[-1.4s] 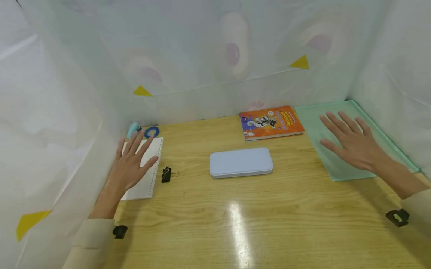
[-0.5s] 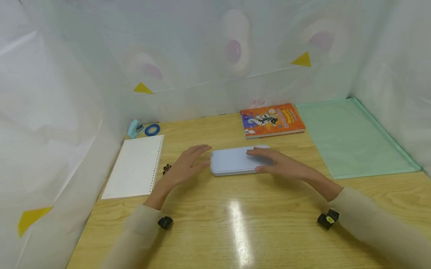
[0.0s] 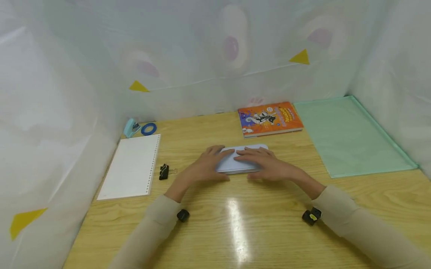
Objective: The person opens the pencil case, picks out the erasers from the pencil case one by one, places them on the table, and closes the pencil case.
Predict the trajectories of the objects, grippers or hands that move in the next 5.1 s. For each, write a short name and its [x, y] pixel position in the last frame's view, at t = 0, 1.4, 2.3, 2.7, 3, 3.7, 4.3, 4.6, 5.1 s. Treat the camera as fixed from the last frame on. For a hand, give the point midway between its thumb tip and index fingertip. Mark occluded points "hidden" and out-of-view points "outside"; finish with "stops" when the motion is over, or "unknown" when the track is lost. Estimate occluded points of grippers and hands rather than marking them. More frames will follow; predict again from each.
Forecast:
light blue pencil case: [240, 159] [238, 153] [237, 153] [237, 153] [240, 156] [240, 159] [239, 152] [238, 149] [237, 149]
left hand: [234, 163] [232, 152] [232, 151] [232, 153] [233, 157] [224, 159] [217, 161] stops
right hand: [244, 167] [240, 154] [242, 152] [241, 152] [250, 155] [265, 151] [265, 134] [264, 137] [264, 140]

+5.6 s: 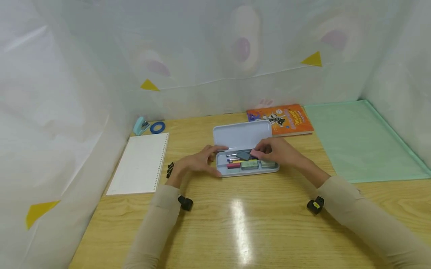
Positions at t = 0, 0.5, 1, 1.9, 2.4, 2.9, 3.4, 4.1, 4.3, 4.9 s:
pink eraser: [257, 154] [261, 149] [278, 142] [284, 143] stops
dark blue-grey eraser: [243, 156] [243, 156] [243, 156] [243, 156] [243, 156] [243, 156] [243, 154] [249, 150] [253, 148] [275, 140]
right hand: [256, 154] [261, 150] [282, 139] [290, 140] [292, 140] [259, 151] [246, 155] [251, 152] [256, 148] [281, 137]

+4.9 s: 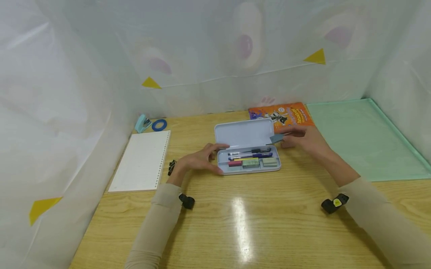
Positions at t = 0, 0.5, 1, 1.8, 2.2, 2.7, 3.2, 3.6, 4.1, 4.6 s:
dark blue-grey eraser: [277, 138] [301, 138] [304, 141] stops
pale cream eraser: [269, 161] [269, 161] [269, 161] [269, 161] [269, 161] [269, 162] [272, 159] [275, 159] [289, 146] [291, 150]
right hand: [283, 135] [308, 133] [312, 136] [286, 147] [274, 158] [273, 161] [277, 155] [279, 156] [294, 144] [297, 147]

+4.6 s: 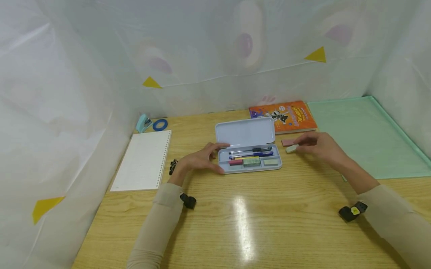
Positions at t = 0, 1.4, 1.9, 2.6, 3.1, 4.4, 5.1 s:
pale cream eraser: [271, 162] [271, 162] [271, 162] [271, 161] [280, 153] [307, 147] [308, 148]
right hand: [298, 146] [278, 162] [275, 163] [274, 163] [285, 150] [315, 144] [315, 141]

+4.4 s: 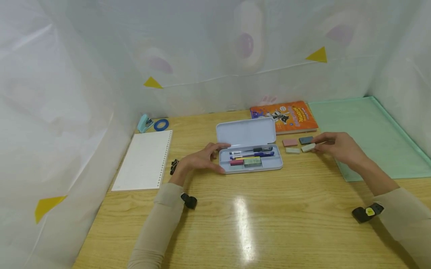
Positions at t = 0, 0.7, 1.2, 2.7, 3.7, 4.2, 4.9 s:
green patterned eraser: [253, 161] [253, 161] [253, 161] [253, 160] [288, 151] [293, 157] [297, 159]
right hand: [316, 144] [316, 141] [279, 151] [259, 160] [292, 147] [301, 154] [307, 152]

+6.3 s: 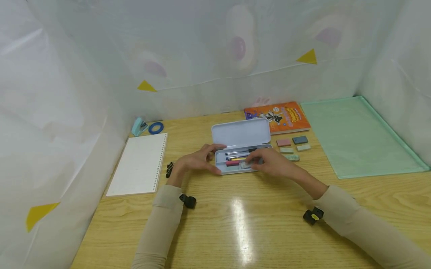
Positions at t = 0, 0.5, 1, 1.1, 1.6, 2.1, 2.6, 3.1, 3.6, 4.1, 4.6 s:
white eraser: [246, 164] [246, 164] [247, 165] [247, 165] [262, 158] [286, 151] [307, 150] [307, 155] [309, 154] [309, 154] hidden
right hand: [251, 165] [252, 164] [251, 164] [252, 164] [264, 156] [289, 148] [313, 147] [312, 152] [314, 152] [318, 149] [292, 147]

